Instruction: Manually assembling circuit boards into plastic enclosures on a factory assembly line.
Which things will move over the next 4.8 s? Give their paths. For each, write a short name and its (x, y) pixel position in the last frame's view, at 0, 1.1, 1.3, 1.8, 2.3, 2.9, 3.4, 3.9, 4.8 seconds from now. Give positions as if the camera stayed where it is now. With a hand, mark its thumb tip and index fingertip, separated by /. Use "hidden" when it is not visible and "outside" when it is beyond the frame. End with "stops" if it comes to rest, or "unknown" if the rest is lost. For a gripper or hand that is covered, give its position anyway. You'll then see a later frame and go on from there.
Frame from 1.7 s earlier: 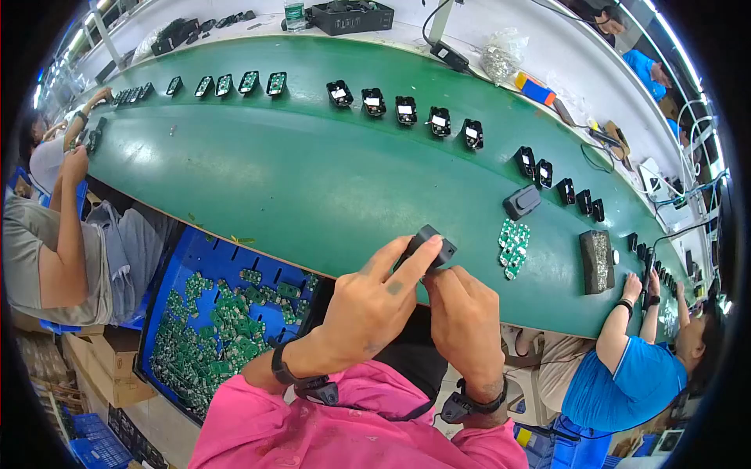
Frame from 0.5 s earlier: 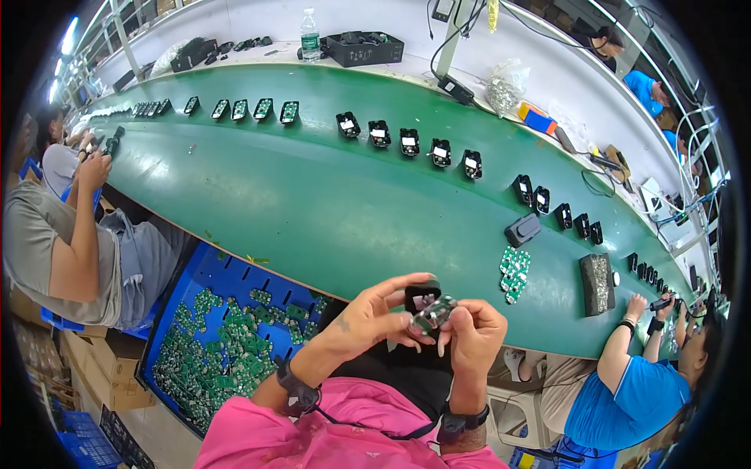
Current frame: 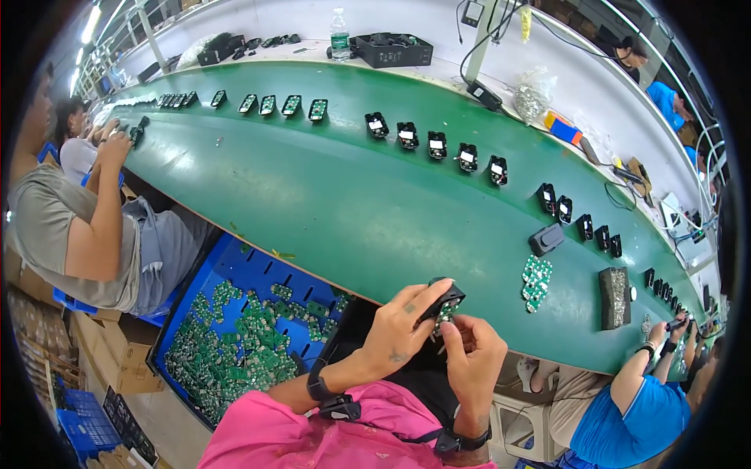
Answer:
black plastic enclosure: (444, 300) (464, 293) (468, 296) (465, 300) (467, 297) (473, 299) (476, 300) (460, 262) (330, 118)
green circuit board: (445, 312) (452, 314) (457, 314) (463, 305) (466, 299) (473, 299) (476, 299) (460, 262) (330, 117)
left hand: (433, 318)/(447, 279) (432, 312)/(448, 273) (434, 313)/(453, 274) (437, 317)/(447, 281) (439, 307)/(443, 277) (447, 311)/(453, 280) (448, 309)/(457, 282) (434, 261)/(437, 239) (331, 137)/(320, 112)
right hand: (447, 324)/(455, 318) (440, 333)/(445, 333) (452, 330)/(446, 335) (457, 320)/(453, 331) (460, 308)/(462, 299) (465, 304)/(471, 282) (470, 299)/(468, 280) (458, 260)/(448, 267) (416, 252)/(422, 249)

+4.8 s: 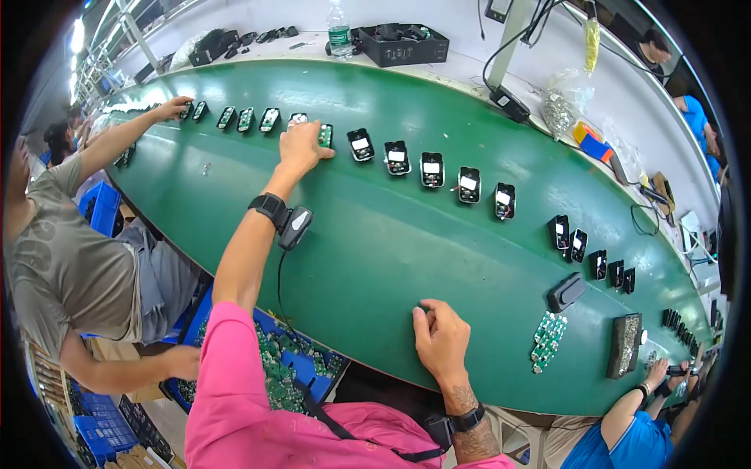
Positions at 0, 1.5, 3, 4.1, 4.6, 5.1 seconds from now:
black plastic enclosure: (397, 158) (397, 158) (473, 311) (480, 327) (487, 335) (484, 337)
green circuit board: hidden (555, 330) (469, 325) (483, 359) (485, 368) (488, 370)
left hand: (328, 156)/(315, 126) (415, 366)/(412, 353) (460, 332)/(476, 302) (465, 366)/(482, 330) (468, 371)/(495, 344) (469, 377)/(497, 349)
right hand: (421, 307)/(427, 302) (558, 335)/(557, 340) (476, 331)/(483, 323) (488, 370)/(489, 369) (490, 376)/(491, 373) (490, 378)/(492, 376)

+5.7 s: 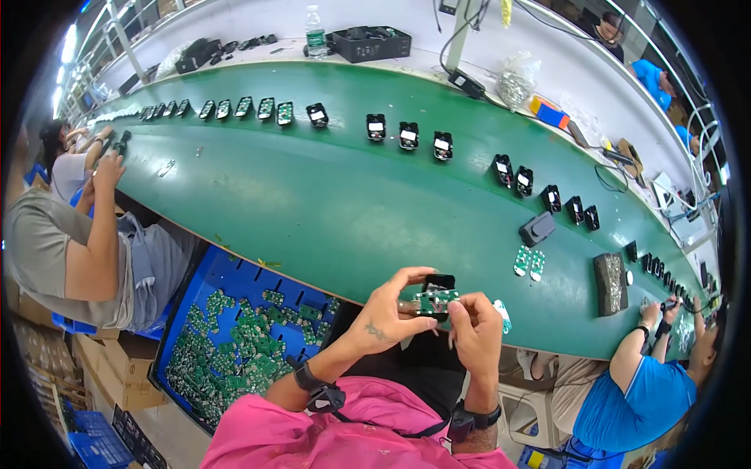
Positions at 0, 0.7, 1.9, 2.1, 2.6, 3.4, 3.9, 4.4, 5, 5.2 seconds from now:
black plastic enclosure: (439, 291) (434, 297) (458, 308) (458, 309) (456, 306) (450, 299) (453, 295) (424, 245) (333, 103) (332, 112)
green circuit board: (434, 303) (436, 309) (452, 322) (455, 319) (457, 311) (449, 300) (452, 294) (423, 242) (333, 102) (332, 111)
left hand: (433, 318)/(431, 268) (437, 315)/(435, 269) (428, 321)/(445, 285) (431, 322)/(444, 285) (434, 319)/(446, 281) (431, 299)/(437, 273) (434, 295)/(440, 269) (420, 264)/(417, 221) (330, 133)/(327, 95) (340, 143)/(330, 109)
right hand: (453, 304)/(454, 310) (436, 321)/(446, 317) (458, 319)/(458, 321) (459, 316)/(460, 318) (457, 313)/(461, 315) (452, 301)/(457, 301) (451, 292)/(454, 270) (432, 245)/(429, 238) (401, 266)/(407, 259) (403, 265)/(407, 261)

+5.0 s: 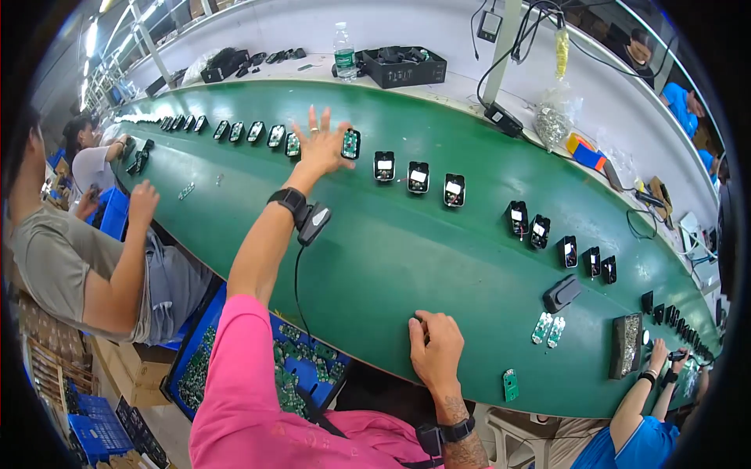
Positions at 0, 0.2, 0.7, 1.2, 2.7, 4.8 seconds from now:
black plastic enclosure: (384, 166) (384, 166) (384, 166) (374, 163) (449, 314) (452, 357)
green circuit board: (510, 385) (510, 385) (510, 385) hidden (445, 342) (449, 376)
left hand: (350, 168)/(346, 127) (360, 178)/(350, 140) (338, 158)/(337, 124) (376, 175)/(374, 154) (402, 344)/(403, 326) (443, 377)/(453, 340)
right hand: (414, 323)/(420, 316) (415, 322)/(420, 318) (416, 320)/(419, 319) (476, 366)/(491, 355) (455, 343)/(459, 332) (455, 381)/(456, 378)

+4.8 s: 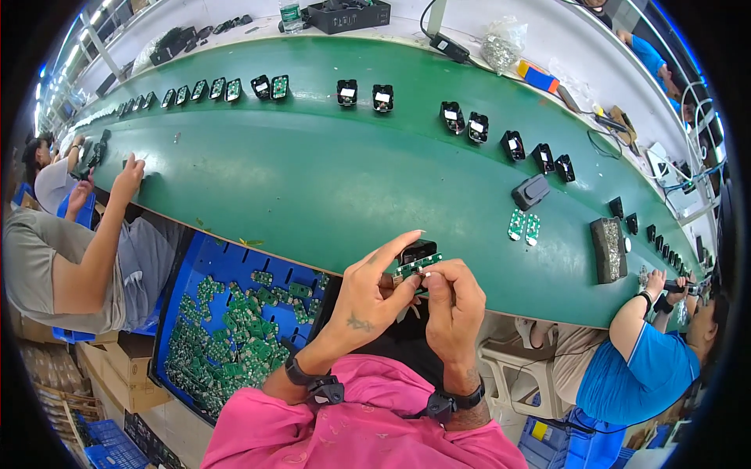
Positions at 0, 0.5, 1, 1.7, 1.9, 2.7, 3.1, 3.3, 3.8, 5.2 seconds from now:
black plastic enclosure: (418, 253) (424, 260) (422, 254) (419, 253) (430, 258) (451, 276) (463, 276) (462, 276) (462, 281) (474, 254)
green circuit board: (418, 266) (425, 271) (425, 271) (424, 266) (430, 271) (452, 303) (460, 295) (462, 293) (463, 286) (474, 245)
left hand: (414, 279)/(414, 233) (418, 284)/(421, 240) (416, 279)/(424, 233) (414, 275)/(423, 236) (426, 283)/(425, 237) (441, 297)/(451, 252) (443, 291)/(460, 247) (444, 294)/(459, 251) (456, 288)/(462, 257) (477, 225)/(465, 232)
right hand: (427, 275)/(427, 272) (429, 279)/(430, 278) (436, 281)/(439, 281) (432, 275)/(434, 272) (448, 272)/(452, 272) (464, 292)/(463, 305) (472, 287)/(466, 296) (471, 285)/(466, 290) (470, 283)/(471, 287) (479, 237)/(470, 251)

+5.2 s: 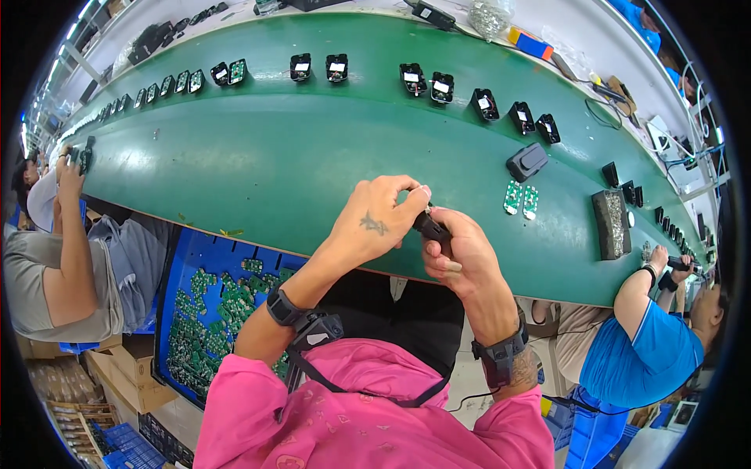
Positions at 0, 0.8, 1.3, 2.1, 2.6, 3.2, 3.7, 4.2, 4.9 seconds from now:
black plastic enclosure: (429, 224) (284, 105) (261, 67) (294, 147) (311, 175) (318, 174) (321, 174) (325, 141) (326, 130)
green circuit board: (429, 215) (284, 105) (261, 66) (294, 147) (311, 174) (318, 173) (319, 174) (328, 139) (325, 130)
left hand: (427, 192)/(421, 200) (292, 129)/(277, 92) (260, 75)/(249, 58) (305, 158)/(289, 120) (299, 177)/(294, 163) (306, 174)/(306, 158) (309, 170)/(308, 160) (299, 139)/(312, 125) (304, 127)/(315, 118)
right hand: (436, 205)/(426, 221) (328, 156)/(341, 134) (332, 169)/(336, 156) (331, 157)/(334, 149) (320, 175)/(328, 155) (323, 167)/(328, 159) (327, 162)/(330, 161) (329, 127)/(333, 140) (332, 128)/(327, 128)

